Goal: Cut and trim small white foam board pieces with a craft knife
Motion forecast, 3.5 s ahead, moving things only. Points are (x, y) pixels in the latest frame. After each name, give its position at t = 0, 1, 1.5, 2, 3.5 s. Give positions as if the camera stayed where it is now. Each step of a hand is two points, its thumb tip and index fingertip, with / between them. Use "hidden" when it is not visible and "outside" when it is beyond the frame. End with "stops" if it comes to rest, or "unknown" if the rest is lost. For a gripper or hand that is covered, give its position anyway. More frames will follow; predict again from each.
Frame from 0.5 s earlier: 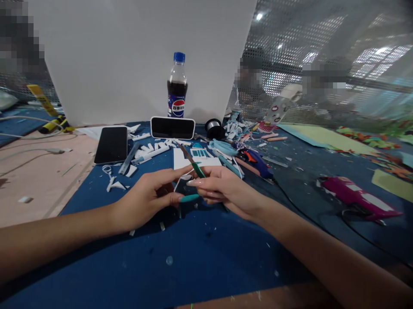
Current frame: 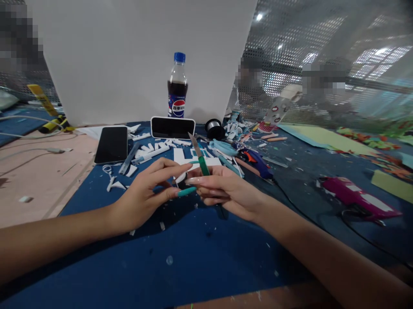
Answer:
green-handled craft knife: (203, 165) (202, 167) (205, 163) (205, 169) (188, 172)
small white foam board piece: (181, 179) (174, 178) (177, 181) (177, 192) (180, 178)
left hand: (177, 185)/(193, 166) (181, 186)/(176, 174) (179, 183)/(181, 172) (175, 191)/(189, 162) (175, 182)/(176, 162)
right hand: (192, 180)/(191, 180) (187, 180)/(190, 182) (191, 176)/(194, 179) (189, 184)/(191, 186) (196, 174)/(204, 190)

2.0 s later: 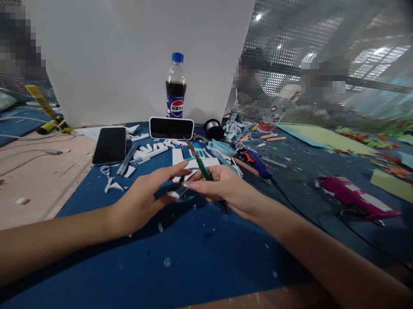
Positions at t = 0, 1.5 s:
green-handled craft knife: (203, 169) (186, 172)
small white foam board piece: (175, 193) (178, 179)
left hand: (173, 192)/(187, 162) (172, 182)/(174, 163)
right hand: (186, 185)/(189, 187) (194, 174)/(202, 191)

